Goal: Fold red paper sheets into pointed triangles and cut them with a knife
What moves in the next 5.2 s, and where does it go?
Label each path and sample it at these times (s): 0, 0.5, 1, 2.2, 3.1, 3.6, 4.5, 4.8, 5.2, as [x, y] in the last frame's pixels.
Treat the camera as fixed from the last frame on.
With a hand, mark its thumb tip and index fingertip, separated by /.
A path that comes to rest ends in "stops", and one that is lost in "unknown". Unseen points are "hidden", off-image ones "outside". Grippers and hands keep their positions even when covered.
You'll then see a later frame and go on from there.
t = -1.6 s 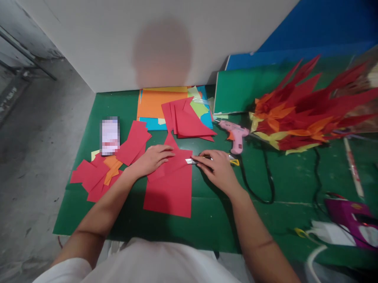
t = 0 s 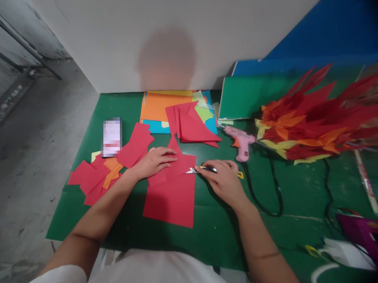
yellow utility knife: [211, 169] [209, 169] [207, 173] [195, 179] [186, 182] [205, 168] [217, 169] stops
red paper strip: hidden hidden hidden hidden hidden [161, 177] [158, 179] [158, 190] [156, 192]
left hand: [170, 163]/[177, 161] [170, 162]/[178, 164] [170, 161]/[178, 163] [171, 161]/[178, 163] [171, 161]/[179, 163] [169, 160]/[178, 161] [168, 154]/[174, 149] [167, 151]/[172, 148] [173, 162]/[175, 151]
right hand: [207, 171]/[194, 168] [205, 171]/[192, 168] [204, 175]/[193, 171] [190, 180]/[180, 176] [181, 183]/[172, 180] [209, 173]/[199, 162] [177, 181]/[171, 168] [175, 183]/[171, 175] [170, 184]/[166, 168]

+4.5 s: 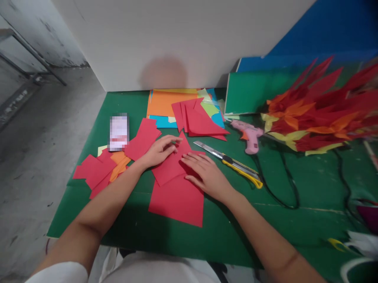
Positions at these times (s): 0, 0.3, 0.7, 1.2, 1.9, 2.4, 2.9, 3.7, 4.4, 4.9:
folded red paper triangle: [183, 151] [180, 156] [182, 155] [182, 157] [175, 162] [184, 146] [196, 167] [197, 166] [200, 130] [200, 116]
red paper strip: [168, 170] [168, 182] [166, 184] [166, 180] [141, 143] stops
left hand: [176, 147]/[182, 142] [176, 143]/[180, 141] [182, 154]/[183, 145] [182, 180]/[187, 154] [146, 148]/[147, 133] [153, 133]/[160, 136] [178, 161]/[175, 145] [172, 152]/[163, 145] [179, 164]/[180, 152] [184, 173]/[182, 155]
right hand: [186, 175]/[179, 161] [184, 176]/[180, 169] [179, 178]/[174, 162] [179, 175]/[176, 166] [186, 155]/[171, 152] [200, 159]/[190, 155] [202, 154]/[207, 133] [204, 154]/[206, 144] [212, 147]/[212, 129] [210, 144]/[212, 124]

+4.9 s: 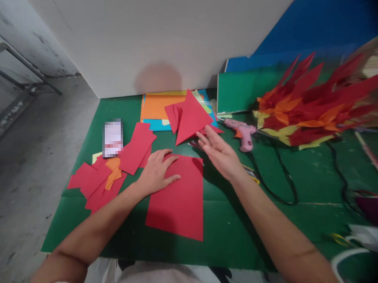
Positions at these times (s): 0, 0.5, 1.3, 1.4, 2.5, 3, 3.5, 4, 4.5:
folded red paper triangle: [192, 118] [188, 125] stops
red paper sheet: [177, 195] [179, 194] [192, 178] [192, 178] [187, 183] stops
left hand: [181, 176]/[177, 157] [183, 182]/[177, 154] [185, 195]/[184, 169] [186, 196]/[184, 168] [177, 193]/[172, 163] [177, 192]/[176, 157] stops
right hand: [203, 145]/[205, 124] [189, 169]/[184, 155] [211, 150]/[207, 150] [208, 153]/[204, 152] [176, 182]/[171, 179] [179, 184]/[171, 181] [180, 186]/[173, 185] stops

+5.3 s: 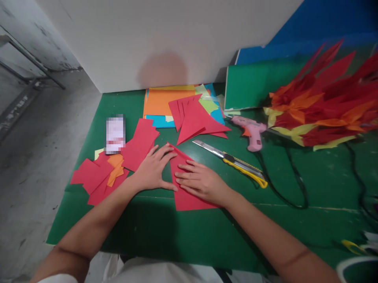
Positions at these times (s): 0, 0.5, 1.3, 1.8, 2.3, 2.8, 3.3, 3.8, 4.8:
left hand: [180, 192]/[178, 156] [178, 193]/[177, 155] [179, 194]/[178, 155] [181, 189]/[178, 155] [177, 168]/[176, 156] [174, 165]/[176, 156] [175, 167]/[176, 156] [179, 175]/[176, 156] [180, 176]/[175, 147]
right hand: [183, 186]/[178, 185] [182, 186]/[176, 185] [182, 187]/[176, 186] [182, 187]/[176, 186] [182, 186]/[175, 184] [181, 186]/[174, 184] [182, 186]/[175, 184] [183, 172]/[180, 175] [214, 178]/[211, 182]

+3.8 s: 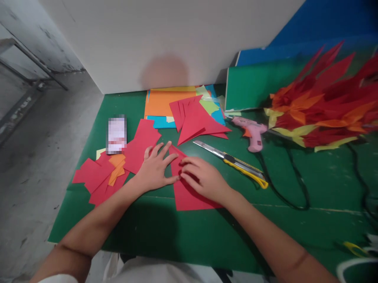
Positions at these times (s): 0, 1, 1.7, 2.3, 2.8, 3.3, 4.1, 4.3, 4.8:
red paper sheet: [190, 186] [193, 184] [193, 186] [198, 192] [208, 184] [200, 200] [205, 222] [203, 216] [206, 208]
left hand: [179, 175]/[177, 157] [181, 176]/[176, 147] [175, 168]/[185, 169] [180, 163]/[179, 167] [167, 148]/[166, 152] [183, 161]/[172, 163] [193, 180]/[186, 180] [189, 179]/[184, 181] [185, 177]/[183, 182]
right hand: [183, 172]/[181, 175] [214, 178]/[211, 182] [194, 168]/[193, 163] [196, 170]/[196, 175] [207, 164]/[211, 171] [196, 170]/[196, 172] [190, 168]/[192, 172] [191, 175]/[192, 171] [194, 177]/[195, 181]

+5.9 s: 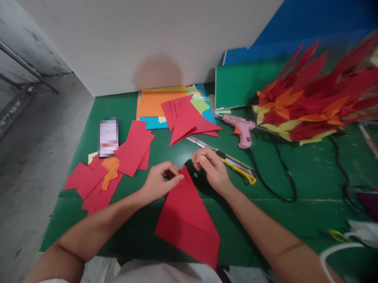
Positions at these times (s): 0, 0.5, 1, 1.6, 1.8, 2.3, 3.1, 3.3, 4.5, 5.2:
red paper sheet: [189, 219] [179, 195] [175, 172] [180, 153] [183, 152] [175, 173] [173, 172] [174, 169] [178, 162] [179, 159]
left hand: [183, 174]/[175, 176] [168, 156]/[174, 154] [146, 143]/[144, 138] [149, 145]/[139, 136] [154, 148]/[143, 136] [151, 145]/[161, 137] [167, 157]/[174, 146] [168, 159]/[173, 145] [163, 154]/[176, 161] [167, 163]/[179, 164]
right hand: [200, 157]/[199, 165] [181, 169]/[185, 175] [202, 169]/[211, 176] [190, 178]/[185, 162] [190, 164]/[190, 160] [195, 181]/[184, 183] [195, 172]/[183, 172] [196, 172]/[183, 171] [188, 165]/[193, 169] [187, 159]/[196, 165]

